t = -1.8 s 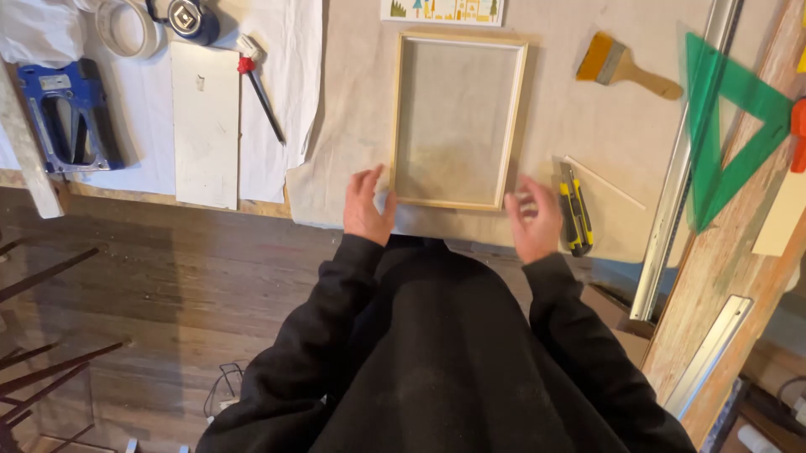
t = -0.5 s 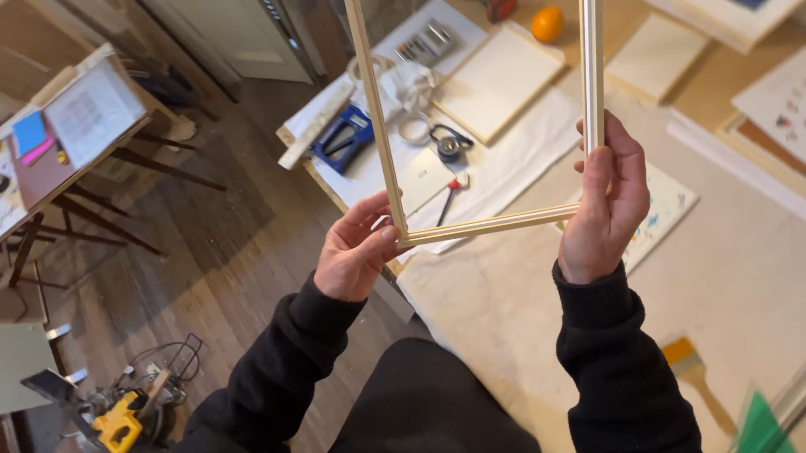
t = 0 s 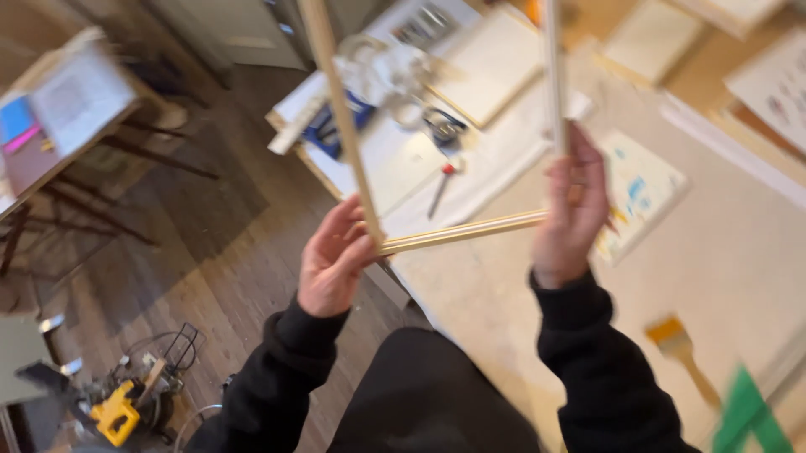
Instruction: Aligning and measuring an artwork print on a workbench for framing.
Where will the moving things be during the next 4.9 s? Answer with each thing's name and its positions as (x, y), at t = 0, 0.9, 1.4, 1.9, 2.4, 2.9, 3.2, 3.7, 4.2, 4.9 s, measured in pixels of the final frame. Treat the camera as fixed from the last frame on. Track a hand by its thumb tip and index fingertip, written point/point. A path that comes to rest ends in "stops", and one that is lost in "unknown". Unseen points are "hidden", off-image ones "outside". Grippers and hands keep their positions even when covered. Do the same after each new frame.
light wooden picture frame with glass: (443, 94) (582, 110) (593, 84) (588, 99) stops
colorful illustrated art print: (628, 196) (628, 196) (628, 196) (628, 196) (679, 175) (649, 220) (592, 267) (588, 285) (587, 281) (590, 275)
left hand: (370, 237)/(360, 193) (497, 129)/(503, 115) (512, 108)/(516, 84) (573, 155)/(576, 119) (656, 196)/(644, 141) (612, 229)/(612, 184) (553, 276)/(557, 233) (535, 280)/(553, 252) (521, 272)/(544, 257) (525, 269)/(544, 248)
right hand: (558, 161)/(568, 128) (593, 166)/(615, 151) (590, 142)/(616, 132) (647, 187)/(679, 182) (677, 216)/(721, 218) (656, 271)/(691, 265) (604, 316)/(632, 311) (585, 332)/(615, 325) (589, 331)/(621, 322) (585, 326)/(619, 318)

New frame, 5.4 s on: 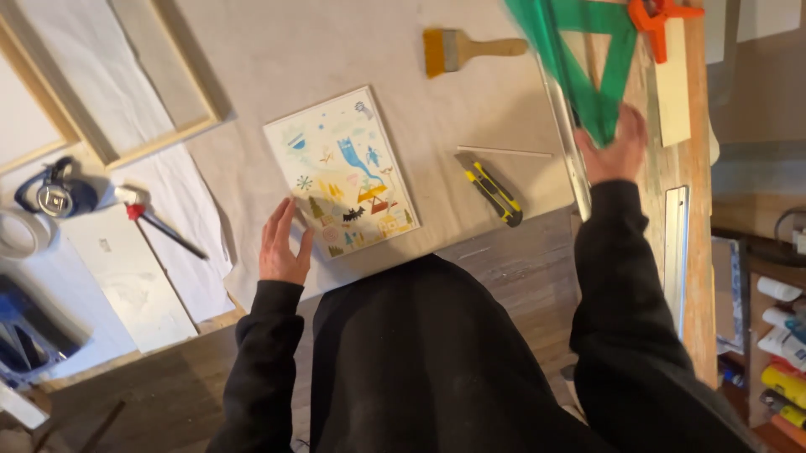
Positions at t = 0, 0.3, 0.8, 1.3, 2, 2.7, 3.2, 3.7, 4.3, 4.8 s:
green plastic set square: (583, 48) (572, 19) (549, 62) (333, 223) (305, 300) (343, 283) (346, 268) stops
left hand: (312, 232)/(295, 203) (301, 248)/(281, 223) (288, 252)/(275, 233) (323, 250)/(312, 220) (316, 313)/(273, 292) (339, 293)/(303, 270) (346, 281)/(306, 264) (337, 286)/(297, 269) (337, 282)/(297, 266) (338, 280)/(297, 264)
right hand: (572, 132)/(613, 102) (562, 85)/(583, 58) (553, 120)/(562, 98) (385, 233)/(358, 220) (387, 283)/(371, 256) (412, 223)/(409, 223) (405, 237)/(405, 222) stops

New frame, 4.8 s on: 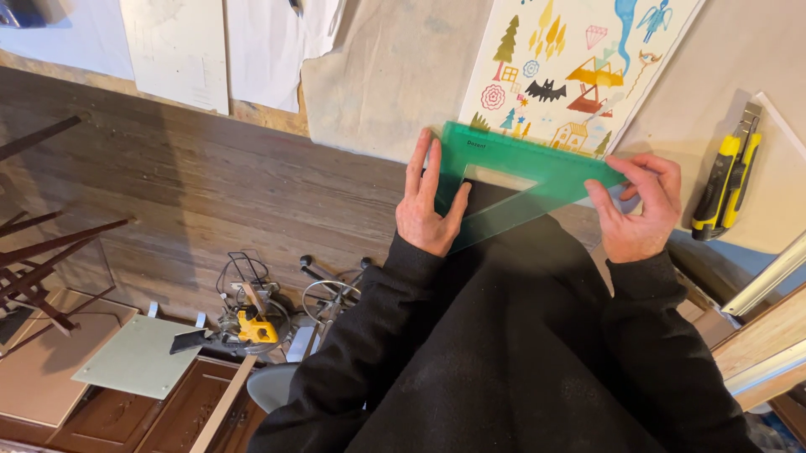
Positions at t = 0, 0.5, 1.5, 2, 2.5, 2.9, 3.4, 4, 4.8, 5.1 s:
left hand: (467, 189)/(437, 140) (466, 187)/(436, 138) (468, 186)/(440, 138) (481, 182)/(448, 139) (478, 178)/(449, 138) stops
right hand: (590, 183)/(610, 161) (587, 181)/(608, 159) (591, 181)/(611, 159) (595, 168)/(628, 153) stops

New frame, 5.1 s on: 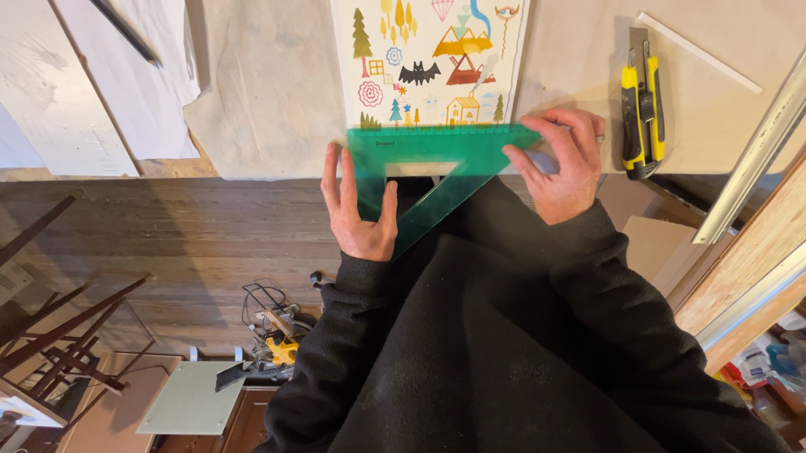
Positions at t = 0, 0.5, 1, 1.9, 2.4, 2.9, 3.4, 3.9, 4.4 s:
right hand: (501, 141)/(522, 118) (501, 140)/(523, 118) (500, 140)/(521, 118) (505, 153)/(515, 133) (506, 156)/(513, 135) (505, 155)/(509, 131) (507, 154)/(505, 130) stops

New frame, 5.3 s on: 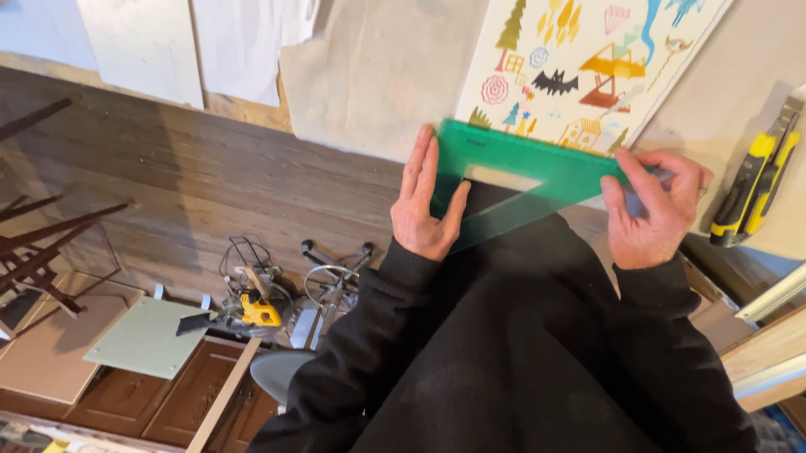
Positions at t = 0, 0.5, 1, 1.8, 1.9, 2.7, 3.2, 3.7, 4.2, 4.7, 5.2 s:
right hand: (606, 180)/(615, 154) (607, 178)/(613, 153) (607, 178)/(633, 157) (607, 177)/(622, 153) (607, 177)/(622, 153) (607, 176)/(620, 154) (602, 177)/(614, 154) (590, 175)/(610, 156) (605, 192)/(632, 165) (626, 197)/(631, 186) (621, 198)/(624, 202)

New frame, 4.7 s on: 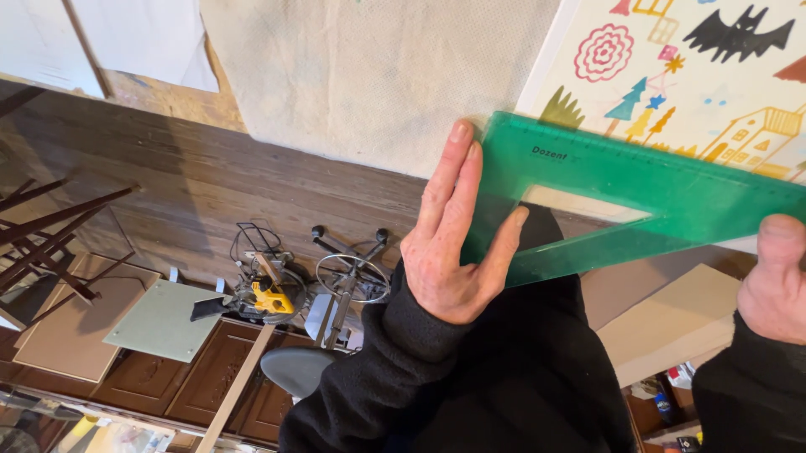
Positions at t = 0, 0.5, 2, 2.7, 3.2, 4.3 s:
right hand: (781, 222)/(782, 202) (768, 220)/(761, 222) (775, 227)/(784, 208) (772, 225)/(784, 204) (772, 225)/(774, 217) (774, 225)/(787, 201)

